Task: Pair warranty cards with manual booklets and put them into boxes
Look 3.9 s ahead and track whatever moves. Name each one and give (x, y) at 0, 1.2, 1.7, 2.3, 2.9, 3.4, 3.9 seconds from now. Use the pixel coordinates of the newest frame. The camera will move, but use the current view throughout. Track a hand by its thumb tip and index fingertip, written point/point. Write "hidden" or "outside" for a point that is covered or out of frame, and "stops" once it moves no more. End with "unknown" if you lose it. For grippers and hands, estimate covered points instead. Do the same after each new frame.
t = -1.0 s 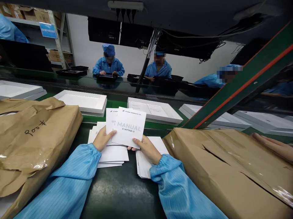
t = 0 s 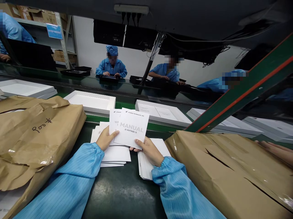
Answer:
white warranty card: (115, 125) (126, 119) (105, 95) (95, 101) stops
white manual booklet: (132, 128) (141, 125) (142, 127) (139, 127) (130, 109) (119, 105) (125, 107)
white warranty card: (116, 153) (116, 153) (116, 153) (116, 153) (116, 153) (116, 153) (109, 145)
left hand: (119, 130)/(118, 125) (117, 129)/(116, 131) (99, 101)/(100, 101) (89, 92)/(88, 92) (112, 135)/(114, 129) stops
right hand: (135, 138)/(132, 136) (140, 135)/(137, 133) (141, 134)/(136, 135) (138, 133)/(134, 135) (135, 121)/(138, 118) (127, 104)/(126, 105) (128, 142)/(128, 138)

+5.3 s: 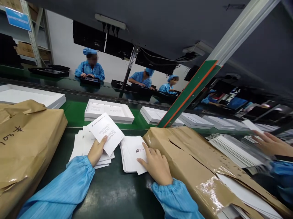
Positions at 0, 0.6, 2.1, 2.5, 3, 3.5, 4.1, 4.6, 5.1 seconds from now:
white warranty card: (107, 134) (108, 135) (102, 131) (99, 130) stops
white manual booklet: (140, 155) (140, 156) (116, 131) (116, 129) stops
left hand: (106, 136)/(108, 132) (107, 137)/(109, 133) (98, 129)/(100, 125) (103, 137)/(104, 128) stops
right hand: (141, 158)/(144, 144) (141, 159)/(146, 143) (122, 136)/(118, 135) (121, 138)/(119, 137) stops

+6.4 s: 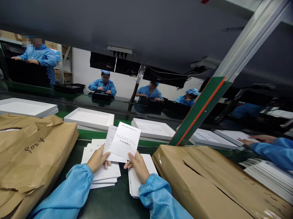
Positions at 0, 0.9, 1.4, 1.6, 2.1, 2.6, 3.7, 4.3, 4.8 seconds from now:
white warranty card: (110, 144) (99, 126) (93, 117) stops
white manual booklet: (125, 141) (142, 141) (140, 141) (138, 142) (111, 118) (110, 121) (138, 124) stops
white warranty card: (107, 170) (107, 170) (107, 170) (107, 170) (107, 170) (107, 170) (113, 144) (106, 143) (106, 144)
white manual booklet: (146, 167) (146, 167) (146, 167) (146, 167) (146, 167) (146, 167) (146, 167) (140, 173) (143, 164)
right hand: (128, 151)/(127, 150) (135, 148)/(131, 150) (133, 149)/(131, 148) (131, 150)/(129, 148) (120, 122)/(119, 123) (121, 124)/(121, 121) (127, 151)/(128, 151) (148, 175)/(150, 165) (153, 168)/(154, 167)

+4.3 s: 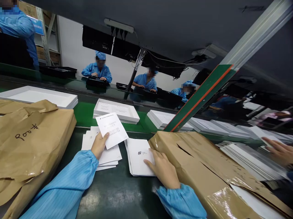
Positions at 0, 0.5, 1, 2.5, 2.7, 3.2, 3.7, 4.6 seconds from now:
white manual booklet: (141, 156) (145, 149) (118, 130) (123, 131) stops
left hand: (109, 132)/(109, 127) (109, 133)/(110, 128) (115, 135)/(115, 129) (113, 135)/(113, 132) stops
right hand: (148, 157)/(149, 149) (154, 152)/(154, 151) (121, 141)/(115, 130) (129, 137)/(125, 137) stops

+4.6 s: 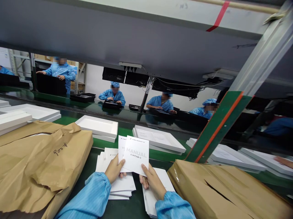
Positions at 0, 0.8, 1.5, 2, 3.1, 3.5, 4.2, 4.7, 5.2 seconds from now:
white warranty card: (122, 151) (122, 151) (124, 153) (125, 150) (116, 128) (110, 128) (117, 129) stops
white manual booklet: (136, 156) (137, 156) (141, 156) (151, 156) (178, 161) (170, 160) (161, 156) (139, 133) (133, 133)
left hand: (125, 159)/(126, 156) (125, 159)/(126, 156) (126, 159)/(126, 157) (125, 157)/(124, 157) (106, 134)/(105, 133) (106, 127)/(105, 128) (107, 133)/(107, 130) (117, 160)/(118, 155) (117, 160)/(118, 155)
right hand: (142, 163)/(139, 163) (142, 162)/(139, 162) (143, 163)/(139, 162) (144, 164)/(138, 162) (147, 164)/(145, 160) (145, 163)/(142, 161) (144, 164)/(143, 162) (144, 139)/(145, 138) (142, 135)/(143, 133)

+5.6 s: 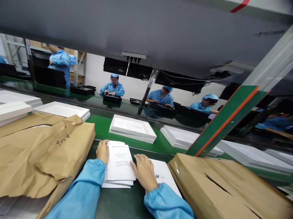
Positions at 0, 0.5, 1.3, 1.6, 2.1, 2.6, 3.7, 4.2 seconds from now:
white warranty card: (120, 162) (132, 155) (134, 148) (129, 146) (127, 146) (125, 145) stops
white manual booklet: (163, 175) (163, 175) (163, 175) (163, 175) (164, 185) (151, 151) (138, 145) (136, 145)
left hand: (107, 146)/(110, 142) (111, 144)/(113, 143) (125, 146)/(120, 136) (126, 148)/(125, 144) (124, 148)/(123, 144) (123, 146)/(123, 142) (130, 153)/(129, 149) (128, 151)/(127, 150)
right hand: (132, 161)/(133, 156) (140, 157)/(138, 158) (143, 157)/(143, 159) (153, 155)/(153, 150) (170, 211)/(162, 195) (169, 155)/(165, 157) (142, 152)/(139, 153) (141, 154)/(138, 154)

